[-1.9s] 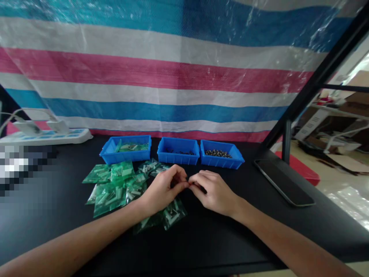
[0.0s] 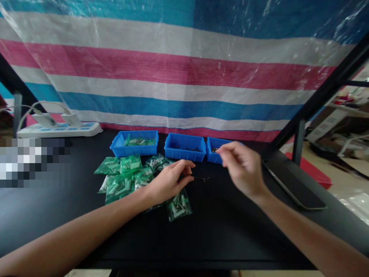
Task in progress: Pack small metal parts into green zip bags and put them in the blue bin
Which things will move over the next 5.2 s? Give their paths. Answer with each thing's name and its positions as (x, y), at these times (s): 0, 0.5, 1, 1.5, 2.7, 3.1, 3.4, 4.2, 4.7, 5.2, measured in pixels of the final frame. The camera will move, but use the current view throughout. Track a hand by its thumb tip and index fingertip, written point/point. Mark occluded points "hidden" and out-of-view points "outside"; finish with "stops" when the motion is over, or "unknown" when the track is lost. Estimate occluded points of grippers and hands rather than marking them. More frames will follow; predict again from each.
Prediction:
small metal part: hidden hidden (194, 176) (194, 178) (194, 184) (193, 185) (193, 183) (193, 183) (193, 182) (211, 157)
left hand: (192, 177)/(196, 168) (193, 177)/(196, 169) (192, 176)/(195, 175) (194, 180)/(194, 179) (193, 187)/(192, 186) (191, 184)/(192, 187) (193, 185)/(191, 188) (193, 184)/(190, 191) (193, 183)/(189, 191) (191, 187)/(195, 188)
right hand: (215, 159)/(211, 161) (198, 180)/(196, 178) (196, 178)/(195, 181) (198, 178)/(197, 181) (196, 184)/(197, 187) (195, 188)/(194, 185) (195, 183)/(195, 183) (194, 185)/(195, 186) (195, 183)/(195, 184) (216, 158)/(214, 160)

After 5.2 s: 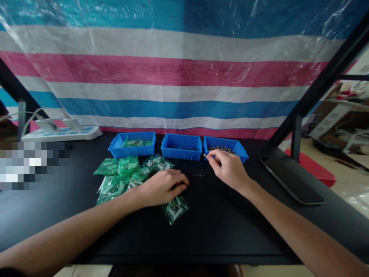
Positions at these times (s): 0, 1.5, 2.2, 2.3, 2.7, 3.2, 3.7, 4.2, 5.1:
left hand: (185, 185)/(189, 186) (184, 187)/(189, 187) (184, 187)/(189, 186) (184, 187)/(189, 186) (184, 188)/(189, 187) (184, 188)/(182, 189) (185, 188)/(181, 190) (184, 186)/(181, 189) (184, 185)/(184, 188)
right hand: (209, 156)/(208, 157) (197, 175)/(197, 179) (195, 180)/(190, 182) (195, 179)/(191, 181) (196, 175)/(192, 178) (193, 186)/(185, 188) (188, 187)/(186, 190) (188, 188)/(184, 188) (190, 182)/(193, 187)

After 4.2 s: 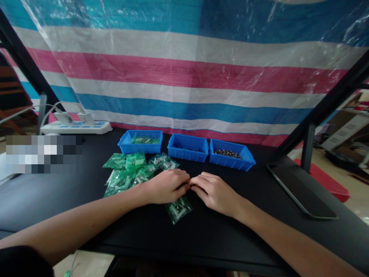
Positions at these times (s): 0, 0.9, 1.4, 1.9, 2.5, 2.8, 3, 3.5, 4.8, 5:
small dark metal part: hidden (192, 183) (192, 183) (192, 182) (192, 182) (191, 183) (191, 181) (191, 174) hidden hidden
left hand: (189, 186)/(186, 189) (189, 185)/(189, 188) (190, 184)/(187, 189) (190, 182)/(186, 187) (189, 183)/(185, 188) (189, 182)/(187, 188) (187, 182)/(188, 188) (187, 174)/(185, 181) (190, 180)/(192, 179) (191, 183)/(192, 180)
right hand: (193, 188)/(188, 188) (195, 183)/(198, 187) (196, 182)/(196, 185) (196, 182)/(197, 185) (195, 185)/(196, 186) (195, 188)/(194, 188) (193, 190)/(194, 190) (198, 185)/(198, 185) (206, 175)/(204, 179) (200, 179)/(197, 184)

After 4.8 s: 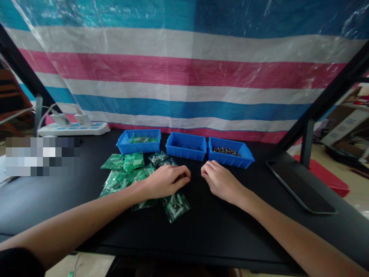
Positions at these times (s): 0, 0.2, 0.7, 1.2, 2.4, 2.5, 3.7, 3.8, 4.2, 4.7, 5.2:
left hand: (188, 179)/(191, 178) (190, 182)/(191, 178) (189, 182)/(188, 180) (185, 183)/(187, 183) (187, 183)/(186, 185) (187, 183)/(186, 184) stops
right hand: (204, 173)/(203, 178) (198, 177)/(195, 182) (197, 179)/(192, 182) (193, 187)/(192, 187) (195, 183)/(194, 185) stops

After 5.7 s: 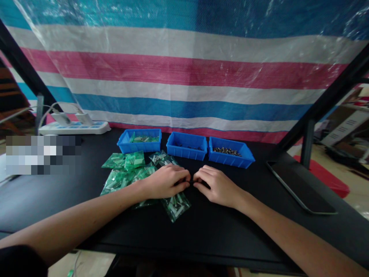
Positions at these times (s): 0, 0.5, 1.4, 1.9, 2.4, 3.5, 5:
green zip bag of metal parts: (177, 205) (177, 205) (177, 205) (177, 205) (177, 205) (198, 167) (188, 177)
small dark metal part: (191, 182) (187, 172) (180, 155) (174, 141) hidden hidden hidden
left hand: (188, 183)/(188, 184) (189, 185)/(189, 182) (180, 157)/(179, 158) (173, 143)/(173, 139) (180, 164)/(184, 156) (181, 169)/(184, 167) (186, 175)/(182, 179)
right hand: (194, 184)/(195, 184) (196, 179)/(195, 183) (196, 182)/(190, 169) (195, 182)/(190, 172) (196, 182)/(193, 179) (200, 176)/(198, 175) (189, 177)/(187, 174)

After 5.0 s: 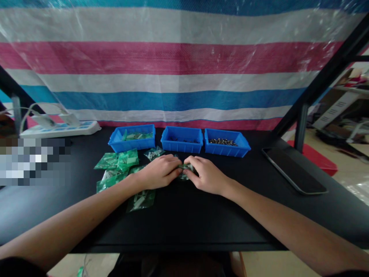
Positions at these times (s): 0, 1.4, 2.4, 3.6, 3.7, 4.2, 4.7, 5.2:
green zip bag of metal parts: (184, 172) (184, 169) (184, 162) (180, 165) (183, 166) (176, 161) (176, 168) (178, 165)
bright green zip bag: (128, 160) (128, 160) (128, 160) (143, 181) (140, 187) stops
left hand: (182, 169)/(179, 173) (176, 165)/(183, 166) (178, 165)/(176, 163) (155, 175)/(160, 160) (156, 167)/(160, 153) (170, 164)/(170, 162) (160, 171)/(177, 171) (171, 159)/(174, 167)
right hand: (185, 171)/(183, 168) (188, 162)/(187, 165) (187, 164)/(187, 161) (192, 167)/(184, 169) (194, 168)/(185, 171) (186, 173)/(178, 169) (181, 167)/(182, 168) (187, 168)/(181, 171)

